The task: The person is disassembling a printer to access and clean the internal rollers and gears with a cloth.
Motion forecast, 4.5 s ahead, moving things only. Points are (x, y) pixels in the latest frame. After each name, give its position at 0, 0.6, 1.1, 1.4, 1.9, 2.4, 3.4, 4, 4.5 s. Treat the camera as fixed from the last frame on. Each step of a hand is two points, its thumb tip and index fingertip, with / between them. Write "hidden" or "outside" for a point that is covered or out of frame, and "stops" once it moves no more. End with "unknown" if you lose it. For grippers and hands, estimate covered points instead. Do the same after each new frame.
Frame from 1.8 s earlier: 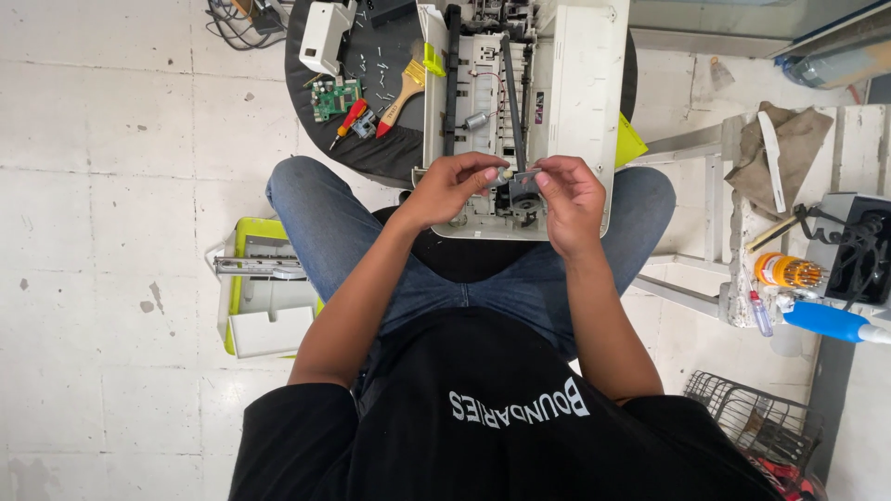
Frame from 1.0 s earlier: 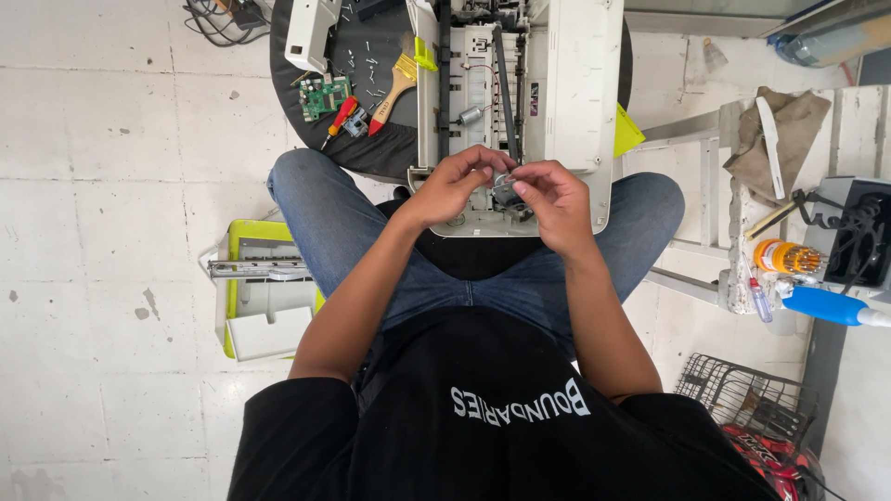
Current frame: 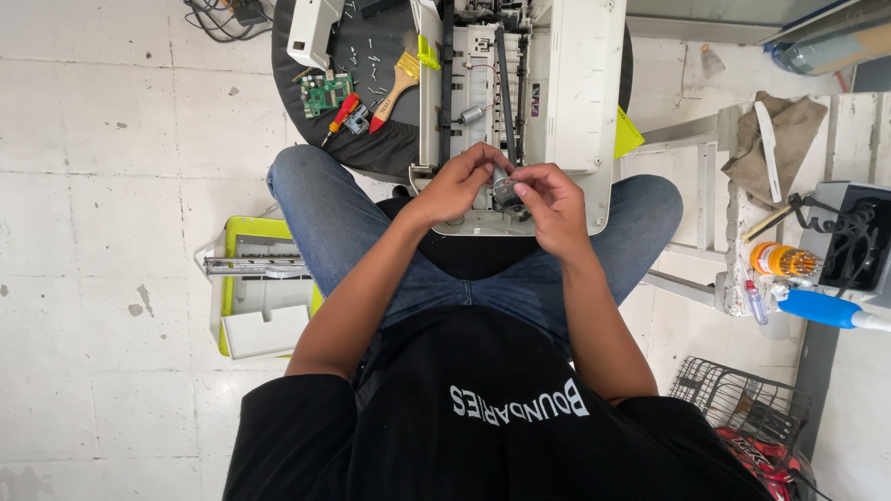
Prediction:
small motor with metal bracket and black gear: (505, 188) (516, 184) (517, 177) (514, 177) (512, 181) (524, 173) (487, 200) (491, 197) (498, 193)
left hand: (488, 166)/(508, 164) (509, 208)/(521, 159) (509, 192)/(519, 149) (506, 175)/(519, 143) (506, 158)/(512, 146) (522, 153)/(527, 140) (476, 216)/(485, 175) (483, 204)/(495, 183) (483, 199)/(484, 168)
right hand: (517, 183)/(515, 175) (525, 178)/(527, 172) (527, 174)/(529, 167) (526, 174)/(529, 168) (520, 184)/(523, 171) (523, 184)/(532, 178) (489, 204)/(490, 191) (501, 197)/(517, 178) (498, 204)/(508, 185)

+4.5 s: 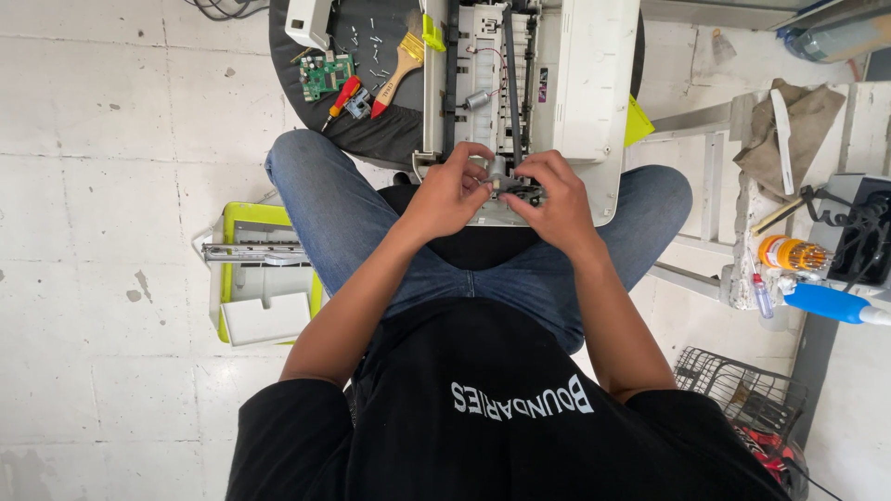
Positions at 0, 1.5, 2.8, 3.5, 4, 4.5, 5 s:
small motor with metal bracket and black gear: (504, 182) (507, 185) (510, 186) (531, 160) (521, 164) (519, 164) (526, 157)
left hand: (488, 189)/(490, 156) (491, 201)/(499, 167) (485, 209)/(497, 173) (540, 140)/(532, 137) (512, 125)/(517, 133) (507, 138)/(510, 136) (518, 129)/(520, 128)
right hand: (504, 193)/(515, 174) (551, 183)/(545, 174) (552, 183)/(550, 175) (555, 174)/(560, 155) (546, 175)/(550, 162) (530, 182)/(543, 156) (539, 174)/(558, 155)

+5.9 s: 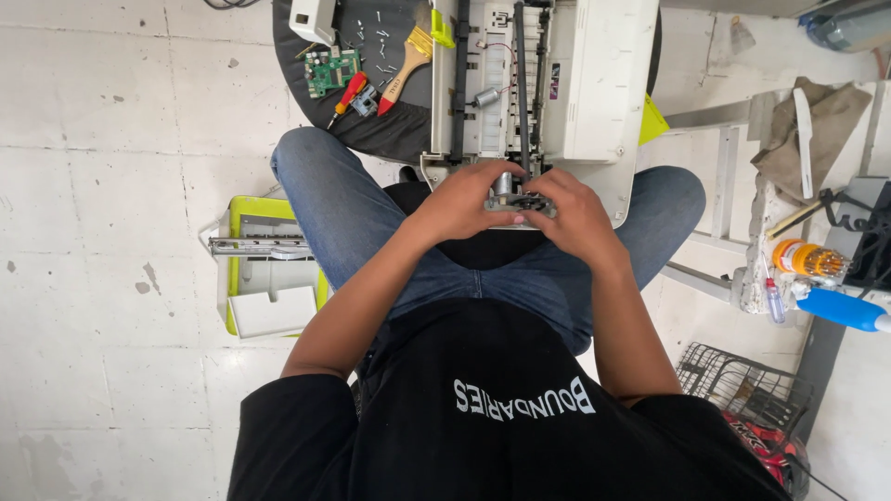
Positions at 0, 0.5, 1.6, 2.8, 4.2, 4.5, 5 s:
left hand: (525, 217)/(523, 168) (510, 200)/(510, 150) (504, 223)/(498, 167) (460, 254)/(462, 239) (333, 233)/(324, 273) (324, 228)/(310, 270) (313, 259)/(310, 263)
right hand: (524, 212)/(525, 191) (506, 207)/(517, 170) (507, 194)/(511, 174) (490, 208)/(479, 192) (499, 204)/(491, 187) (500, 206)/(490, 189) (507, 200)/(497, 184)

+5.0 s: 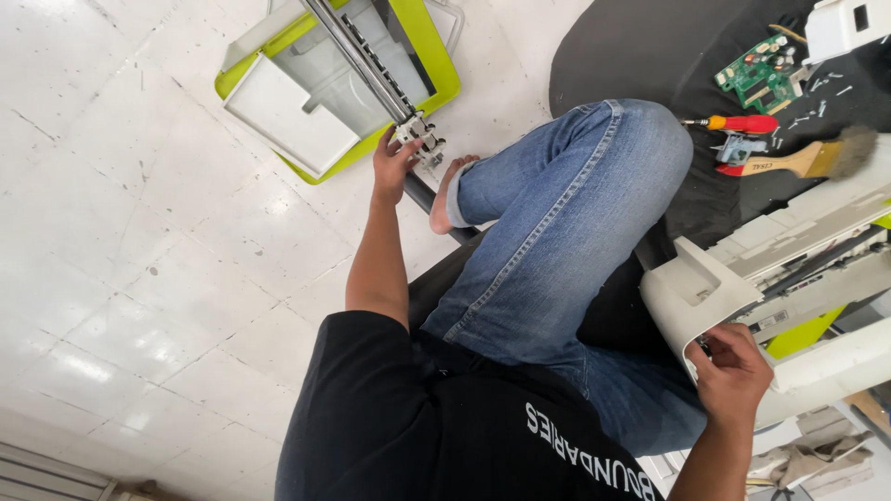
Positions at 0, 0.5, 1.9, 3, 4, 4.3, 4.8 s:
long metal printer carriage rail assembly: (366, 67) (331, 60) (350, 55) (385, 75) stops
black wheeled office chair: (439, 278) (439, 278) (439, 278) (439, 278) (439, 278) (439, 278) (509, 234)
left hand: (419, 140)/(395, 125) (326, 139)/(366, 120) (401, 124)/(335, 117) (381, 159)/(377, 161) (395, 185)/(382, 188) (409, 177)/(401, 189) (397, 190)/(406, 208)
right hand: (691, 341)/(706, 327) (690, 340)/(707, 327) (690, 339)/(707, 326) (694, 339)/(714, 326) (686, 350)/(709, 333) (701, 351)/(721, 339) (691, 348)/(710, 341)

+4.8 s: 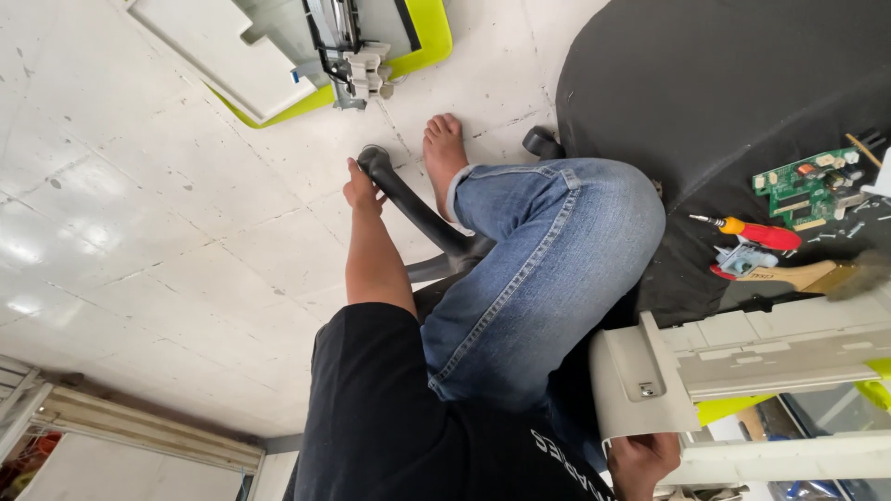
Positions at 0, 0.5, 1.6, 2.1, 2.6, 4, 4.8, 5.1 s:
black wheeled office chair: (459, 262) (458, 265) (458, 295) (586, 473) stops
left hand: (349, 160)/(360, 178) (350, 160)/(366, 172) (394, 186)/(379, 190) (381, 163)/(375, 175) (361, 164)/(357, 167) outside outside outside
right hand: (615, 413)/(634, 413) (617, 409)/(633, 414) (645, 455)/(663, 439) unknown

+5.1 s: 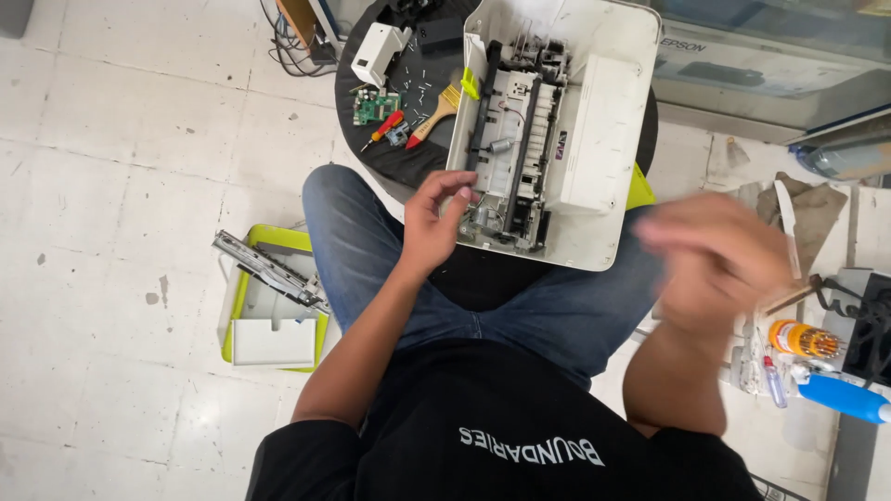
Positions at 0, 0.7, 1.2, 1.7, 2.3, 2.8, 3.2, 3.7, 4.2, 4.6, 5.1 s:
small motor with metal bracket and black gear: (486, 217) (486, 217) (486, 217) (493, 221) (494, 223) (495, 209) (509, 202) (517, 208) stops
thin black rubber belt loop: hidden (508, 187) (539, 203) (541, 213) (552, 224) (533, 218) (533, 219) (499, 233) (505, 225) (511, 225) (520, 224)
left hand: (466, 187)/(472, 174) (483, 183)/(486, 161) (468, 236)/(480, 212) (470, 231)/(486, 218) (481, 225)/(491, 216) (490, 208)/(505, 204) (507, 196)/(517, 191) (509, 201)/(516, 194) (508, 208)/(515, 200) (505, 206)/(515, 196) (506, 223)/(516, 197)
right hand: (675, 238)/(648, 235) (534, 188)/(536, 182) (554, 203)/(557, 198) (556, 205)/(556, 201) (563, 207)/(571, 201) (554, 200)/(555, 189) (553, 206)/(555, 195) (512, 228)/(515, 218) (518, 220)/(520, 211) (529, 214)/(530, 208) (540, 214)/(542, 208)

